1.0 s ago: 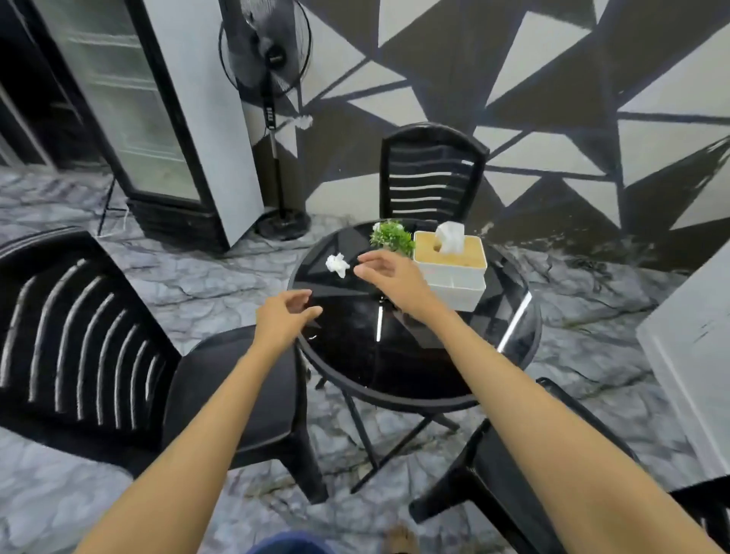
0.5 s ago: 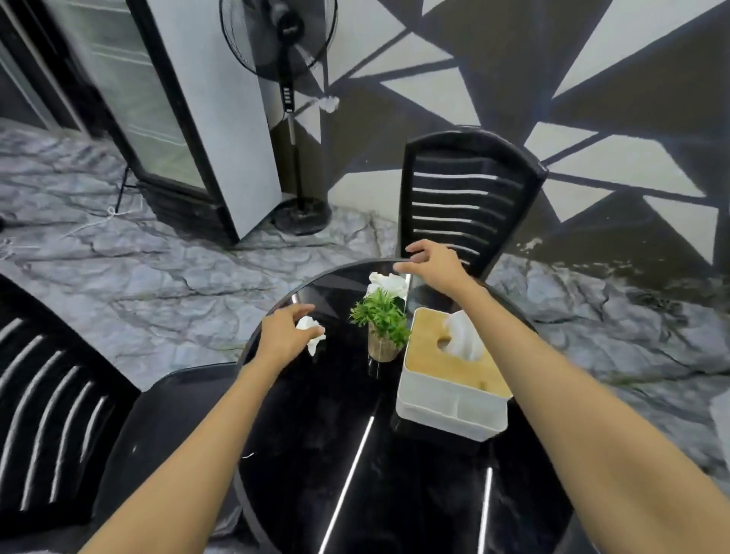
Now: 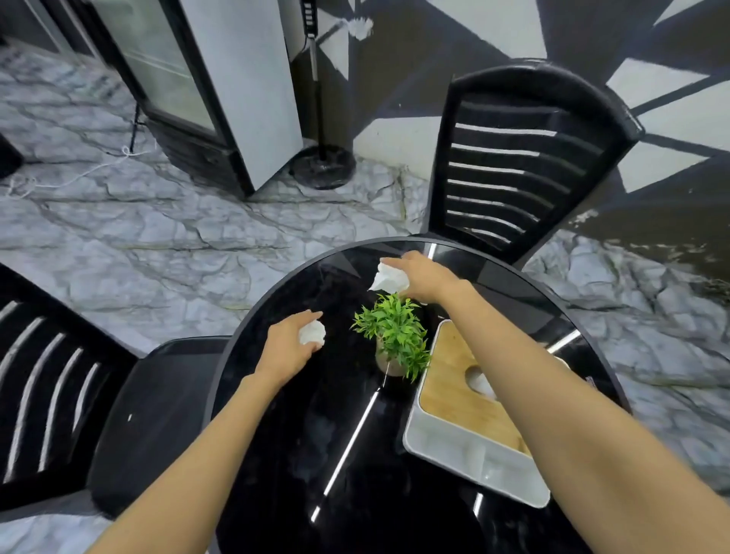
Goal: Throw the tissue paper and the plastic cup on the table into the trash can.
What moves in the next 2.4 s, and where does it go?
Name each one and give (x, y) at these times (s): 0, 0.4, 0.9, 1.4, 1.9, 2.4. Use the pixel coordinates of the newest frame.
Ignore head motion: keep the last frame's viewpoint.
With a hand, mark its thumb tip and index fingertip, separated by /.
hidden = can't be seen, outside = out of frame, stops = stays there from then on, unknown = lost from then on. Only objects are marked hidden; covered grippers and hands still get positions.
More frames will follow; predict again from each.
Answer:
small crumpled white tissue: (313, 334) (302, 338) (189, 427) outside outside outside
larger crumpled white tissue: (389, 279) (388, 280) (254, 330) outside outside outside
left hand: (317, 347)/(319, 313) (305, 347)/(308, 322) (198, 440)/(205, 397) outside outside outside
right hand: (399, 299)/(383, 259) (410, 283)/(395, 280) (263, 344)/(262, 304) outside outside outside

